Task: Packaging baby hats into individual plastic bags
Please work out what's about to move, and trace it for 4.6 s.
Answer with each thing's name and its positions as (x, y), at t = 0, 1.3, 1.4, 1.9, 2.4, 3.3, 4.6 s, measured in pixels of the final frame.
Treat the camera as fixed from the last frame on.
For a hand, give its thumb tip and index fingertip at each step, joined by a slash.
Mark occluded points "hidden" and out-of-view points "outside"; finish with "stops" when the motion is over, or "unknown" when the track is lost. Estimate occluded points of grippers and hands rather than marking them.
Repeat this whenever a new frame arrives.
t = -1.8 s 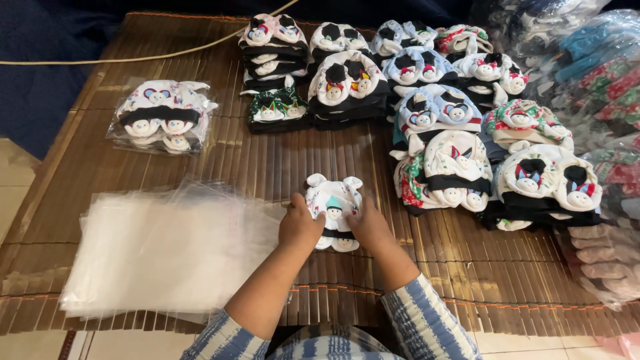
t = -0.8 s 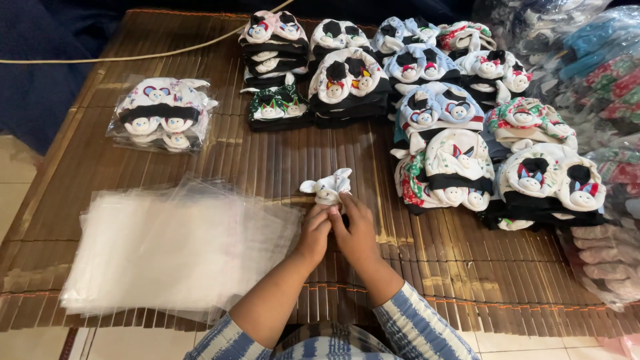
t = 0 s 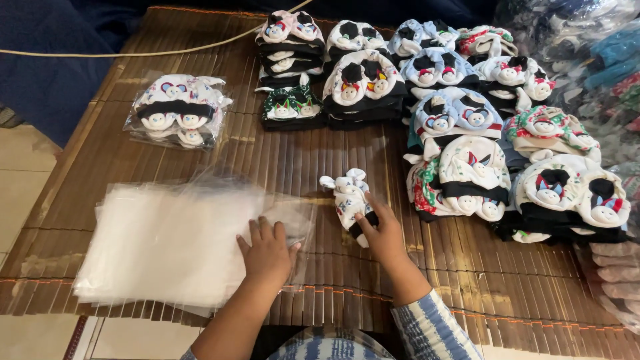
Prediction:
white printed baby hat with ears: (351, 204) (370, 203) (371, 202) (370, 202) (370, 202) (374, 204) (340, 265)
clear plastic bag: (272, 222) (294, 208) (295, 205) (296, 205) (297, 204) (300, 200) (303, 203)
left hand: (296, 248)/(277, 227) (299, 238)/(313, 228) (300, 236)/(307, 222) (300, 223)/(315, 213) (303, 246)/(311, 239) (297, 231)/(302, 231) (308, 227)/(311, 212)
right hand: (356, 215)/(365, 192) (375, 216)/(382, 195) (375, 216)/(382, 195) (376, 216)/(382, 195) (376, 216)/(382, 195) (380, 216)/(388, 196) (367, 277)/(354, 253)

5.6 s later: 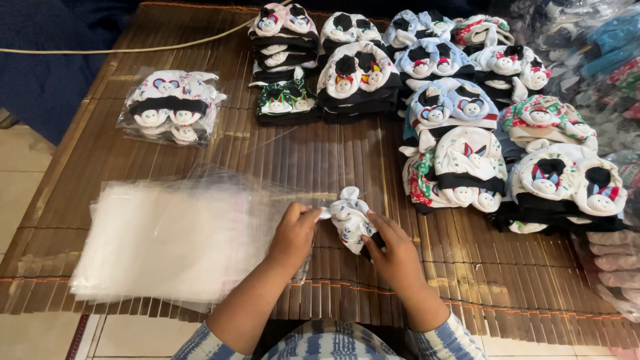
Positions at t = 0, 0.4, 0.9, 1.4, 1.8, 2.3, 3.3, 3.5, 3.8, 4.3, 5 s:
white printed baby hat with ears: (352, 222) (348, 216) (345, 201) (332, 196) (334, 199) (345, 202) (351, 197) (350, 201) (346, 203) (348, 196) (342, 199)
clear plastic bag: (298, 202) (324, 205) (339, 193) (336, 202) (332, 205) (346, 209) (350, 210) (350, 212) (346, 213) (346, 213) (340, 216)
left hand: (316, 220)/(321, 209) (340, 221)/(348, 210) (369, 251)/(377, 237) (357, 251)/(361, 240) (350, 250)/(348, 244) (348, 252)/(347, 246) (355, 261)/(353, 256) (348, 264)/(351, 250) (329, 280)/(337, 259) (351, 224)/(339, 187) (338, 204)/(333, 173)
right hand: (362, 238)/(365, 212) (354, 237)/(367, 218) (358, 227)/(369, 205) (329, 228)/(344, 194) (345, 243)/(351, 211) (348, 248)/(344, 236) (343, 247)/(344, 218) (352, 273)/(342, 245) (387, 289)/(374, 289) (354, 218)/(350, 192) (344, 204)/(342, 179)

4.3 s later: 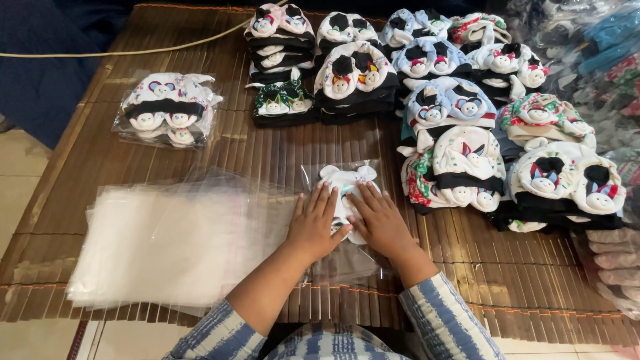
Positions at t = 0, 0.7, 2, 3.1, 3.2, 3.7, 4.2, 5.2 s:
white printed baby hat with ears: (345, 198) (339, 201) (340, 206) (336, 210) (334, 213) (333, 211) (336, 217) (330, 194)
clear plastic bag: (343, 215) (337, 218) (340, 220) (342, 216) (339, 216) (338, 212) (336, 220) (331, 196)
left hand: (348, 226)/(336, 189) (335, 206)/(329, 175) (299, 232)/(290, 213) (287, 190)/(281, 172) (286, 188)/(283, 173) (291, 195)/(287, 184) (287, 211)/(289, 186) (289, 225)/(296, 218)
right hand: (351, 220)/(347, 194) (341, 206)/(339, 181) (382, 236)/(389, 220) (409, 203)/(403, 188) (404, 200)/(397, 189) (395, 203)/(390, 201) (384, 227)/(382, 201) (380, 223)/(377, 203)

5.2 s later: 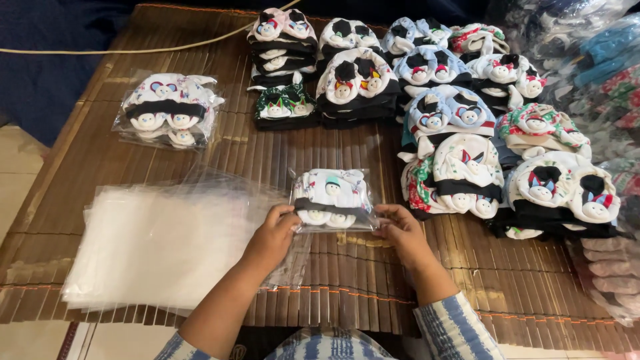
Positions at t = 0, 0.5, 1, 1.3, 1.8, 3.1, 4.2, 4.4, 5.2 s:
white printed baby hat with ears: (332, 198) (330, 203) (335, 207) (337, 207) (343, 211) stops
clear plastic bag: (333, 200) (331, 205) (336, 209) (337, 209) (343, 213) stops
left hand: (290, 229)/(298, 221) (289, 245)/(296, 231) (293, 245)/(294, 222) (290, 242)/(291, 211) (298, 246)/(306, 224) (348, 203)/(344, 176) (346, 204)/(342, 179) stops
right hand: (382, 227)/(379, 208) (374, 229)/(377, 218) (377, 236)/(378, 219) (378, 233)/(378, 228) (379, 241)/(382, 233) (350, 204)/(352, 180) (348, 204)/(350, 180) stops

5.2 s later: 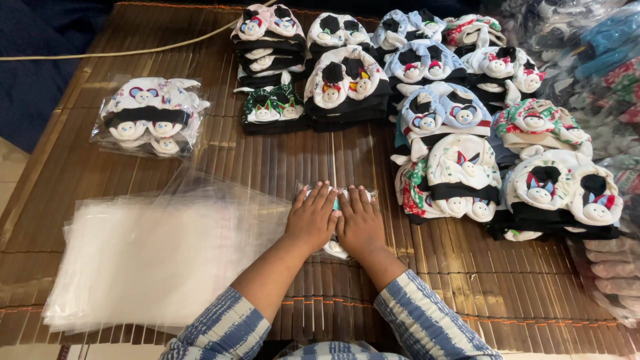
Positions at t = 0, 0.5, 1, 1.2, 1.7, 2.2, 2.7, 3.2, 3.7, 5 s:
white printed baby hat with ears: (336, 218) (336, 217) (333, 217) (331, 219) (326, 221) (327, 221) (323, 221) (290, 193) (149, 102) (139, 110)
clear plastic bag: (336, 220) (336, 219) (333, 219) (331, 221) (326, 223) (328, 223) (324, 223) (290, 194) (149, 104) (140, 112)
left hand: (337, 214)/(333, 190) (337, 212)/(332, 186) (332, 209)/(325, 184) (328, 207)/(322, 185) (311, 199)/(292, 181) (280, 224)/(258, 208) (285, 207)/(298, 217) (257, 193)/(251, 173) (106, 107)/(110, 99) (254, 123)/(225, 129)
right hand: (340, 215)/(339, 193) (339, 213)/(344, 187) (337, 214)/(343, 190) (337, 215)/(343, 190) (337, 214)/(342, 189) (313, 263)/(309, 223) (319, 254)/(313, 221) (328, 255)/(329, 226) (321, 260)/(330, 225) (315, 259)/(325, 222)

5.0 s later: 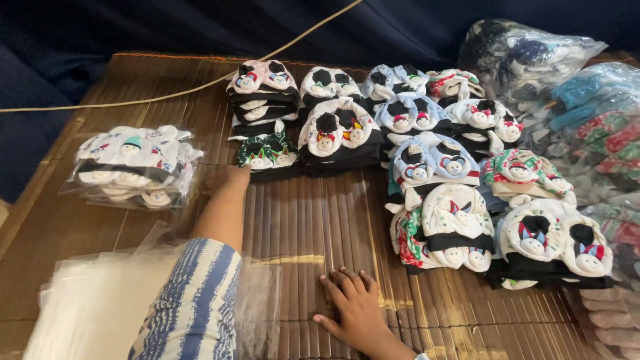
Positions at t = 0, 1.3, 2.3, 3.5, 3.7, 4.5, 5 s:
green and white baby hat: (268, 163) (322, 275) (324, 278) (324, 278) (324, 278) (329, 276) (322, 276)
green baby bootie: (255, 154) (309, 276) (303, 278) (249, 273) stops
green baby bootie: (282, 151) (339, 275) (339, 274) (383, 271) (385, 271) (388, 275) (358, 290)
left hand: (249, 165)/(219, 170) (297, 290)/(303, 269) (291, 275)/(288, 277) (255, 295)/(240, 269) (249, 303)/(232, 277) (319, 290)/(322, 275) (322, 285)/(322, 273)
right hand: (314, 317)/(323, 275) (350, 302)/(350, 274) (335, 293)/(348, 284) (377, 307)/(380, 270) (379, 305)/(376, 276) (390, 297)/(387, 275) (357, 317)/(362, 297)

